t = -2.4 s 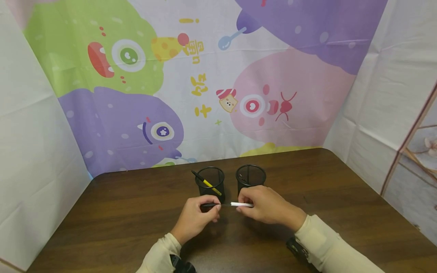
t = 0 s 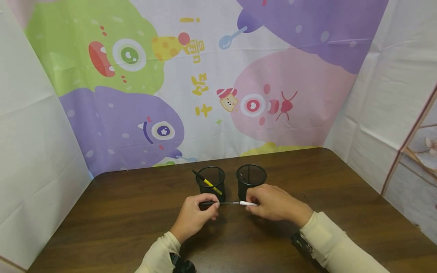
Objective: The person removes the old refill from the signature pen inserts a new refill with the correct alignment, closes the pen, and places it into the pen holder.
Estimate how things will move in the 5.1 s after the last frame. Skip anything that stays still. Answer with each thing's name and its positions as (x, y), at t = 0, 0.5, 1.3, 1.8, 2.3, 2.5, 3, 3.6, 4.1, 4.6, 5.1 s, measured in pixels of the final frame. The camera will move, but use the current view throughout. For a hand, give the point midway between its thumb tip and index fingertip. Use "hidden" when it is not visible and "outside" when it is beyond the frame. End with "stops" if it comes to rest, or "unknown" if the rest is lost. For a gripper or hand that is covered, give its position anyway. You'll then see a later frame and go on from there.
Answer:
white pen barrel: (249, 204) (251, 207) (255, 212) (256, 212) (256, 213) (256, 214) (255, 215) stops
right hand: (245, 204) (248, 207) (255, 210) (257, 211) (258, 212) (258, 212) (256, 212) (249, 209) (244, 204) stops

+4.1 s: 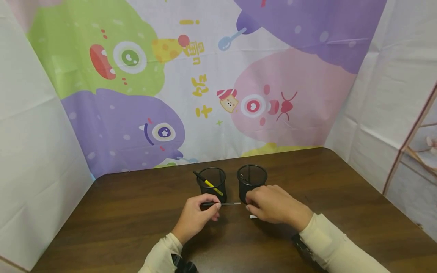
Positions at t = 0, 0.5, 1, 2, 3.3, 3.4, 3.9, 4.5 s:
right hand: (245, 204) (244, 203) (242, 202) (239, 200) (237, 203) (237, 203) (236, 205) (235, 206)

